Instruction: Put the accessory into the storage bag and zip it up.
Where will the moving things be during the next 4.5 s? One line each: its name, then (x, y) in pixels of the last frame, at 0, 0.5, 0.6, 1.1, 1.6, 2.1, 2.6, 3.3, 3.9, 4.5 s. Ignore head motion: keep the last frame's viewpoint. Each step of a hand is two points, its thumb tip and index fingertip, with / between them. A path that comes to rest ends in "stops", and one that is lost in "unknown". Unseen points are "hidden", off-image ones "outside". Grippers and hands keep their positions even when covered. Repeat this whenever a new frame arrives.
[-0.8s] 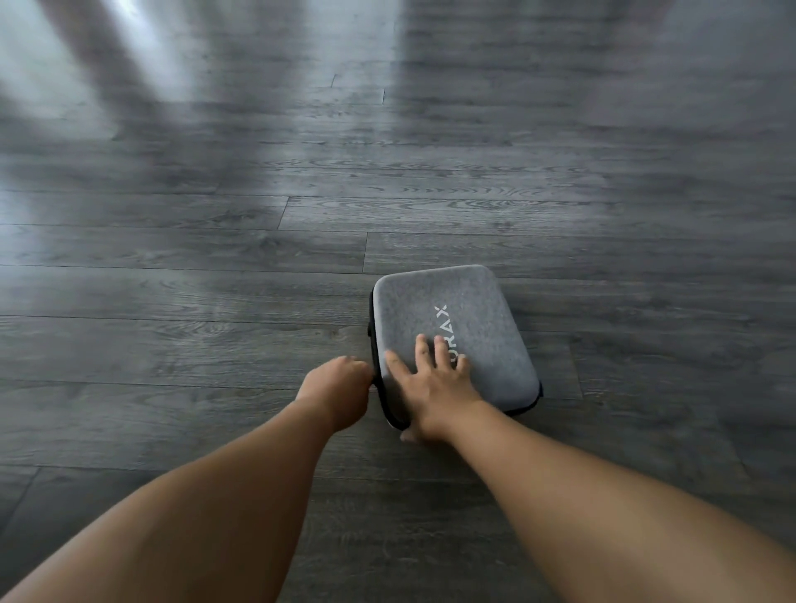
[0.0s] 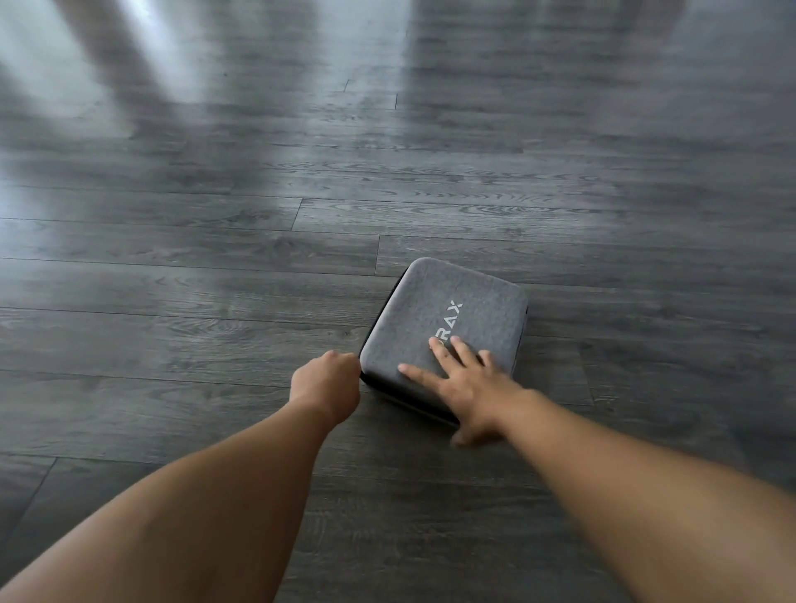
gray DRAX zippered storage case: (445, 333) (438, 332) (445, 333) (433, 338) (437, 330) (436, 331) (435, 329) (558, 129) hidden hidden
left hand: (341, 377)/(349, 383) (354, 378)/(363, 384) (359, 392)/(368, 397) (330, 383)/(339, 390) (358, 400)/(358, 410) (375, 355)/(368, 343) (401, 358)/(383, 321) (485, 171)/(444, 116) unknown
right hand: (462, 435)/(409, 357) (436, 420)/(412, 343) (406, 420)/(408, 346) (456, 396)/(428, 337) (446, 386)/(431, 330) (465, 366)/(482, 343) (466, 363)/(493, 324) (631, 187)/(680, 150) unknown

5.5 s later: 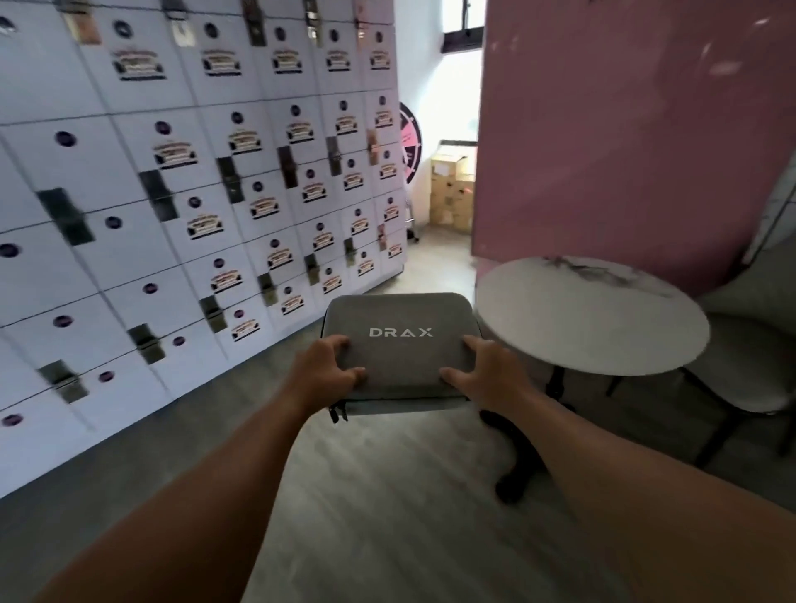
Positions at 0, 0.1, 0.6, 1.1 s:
gray DRAX zippered storage case: (400, 347) (440, 319) (534, 288) (571, 293)
left hand: (367, 373)/(348, 338) (414, 337)/(397, 309) (503, 301)/(496, 287) (540, 309)/(535, 295)
right hand: (439, 372)/(459, 351) (479, 340)/(498, 322) (560, 306)/(581, 290) (595, 309)/(614, 295)

